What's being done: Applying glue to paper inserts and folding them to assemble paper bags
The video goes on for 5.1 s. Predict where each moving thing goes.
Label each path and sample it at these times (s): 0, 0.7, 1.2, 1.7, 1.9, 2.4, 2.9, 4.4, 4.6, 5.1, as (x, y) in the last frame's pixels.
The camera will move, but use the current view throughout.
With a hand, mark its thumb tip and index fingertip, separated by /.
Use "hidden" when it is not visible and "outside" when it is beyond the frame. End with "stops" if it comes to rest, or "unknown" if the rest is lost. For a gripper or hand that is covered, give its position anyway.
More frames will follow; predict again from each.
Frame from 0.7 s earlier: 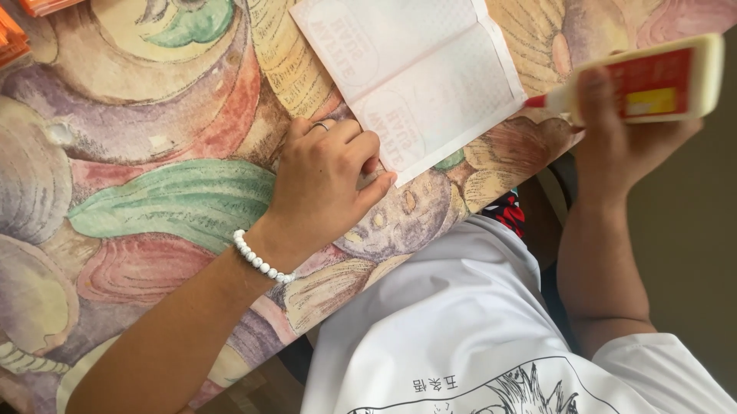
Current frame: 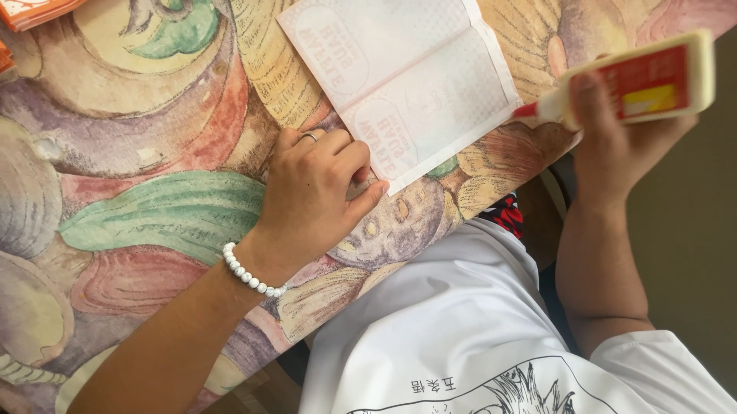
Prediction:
white glue bottle with red label: (631, 85) outside stops
orange and white Waffle Haus paper bag: (400, 83) (403, 73) (431, 124) (409, 237) (420, 173) (409, 151) (414, 176) (433, 129) (439, 129) (411, 119)
left hand: (386, 184)/(355, 188) (367, 165)/(378, 128) (362, 179)/(367, 148) (372, 166)/(370, 194) (361, 156)/(369, 179) (365, 177)/(350, 103) (373, 129)/(373, 107) (360, 117)/(358, 97) (352, 108)/(358, 109) (381, 197)/(363, 117)
right hand: (590, 64)/(608, 70) (489, 16)/outside (478, 71)/(478, 54) (443, 189)/(421, 157) (550, 52)/outside (437, 126)/outside (408, 128)/(417, 63) (514, 75)/outside (513, 60)/outside (414, 49)/(416, 38)

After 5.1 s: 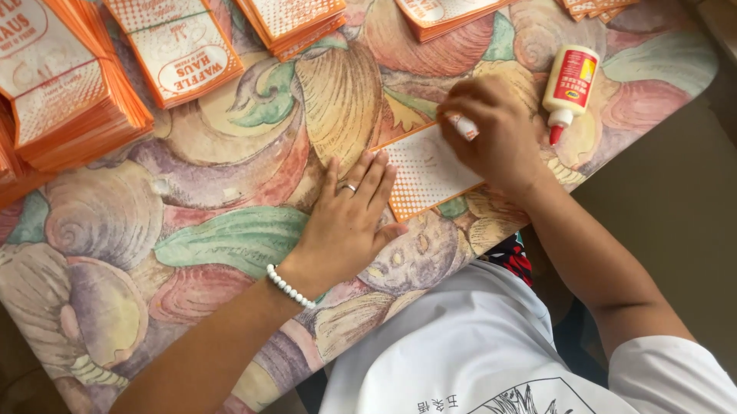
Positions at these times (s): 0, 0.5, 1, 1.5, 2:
orange and white Waffle Haus paper bag: (432, 169) (434, 162) (434, 163) (516, 195) outside
left hand: (409, 228)/(395, 167) (407, 224)/(392, 168) (411, 220)/(398, 169) (485, 300)/(480, 245) (467, 222)/(461, 185)
right hand: (433, 121)/(434, 114) (479, 103)/(465, 108) (512, 108)/(502, 108) (540, 207)/(586, 164) outside

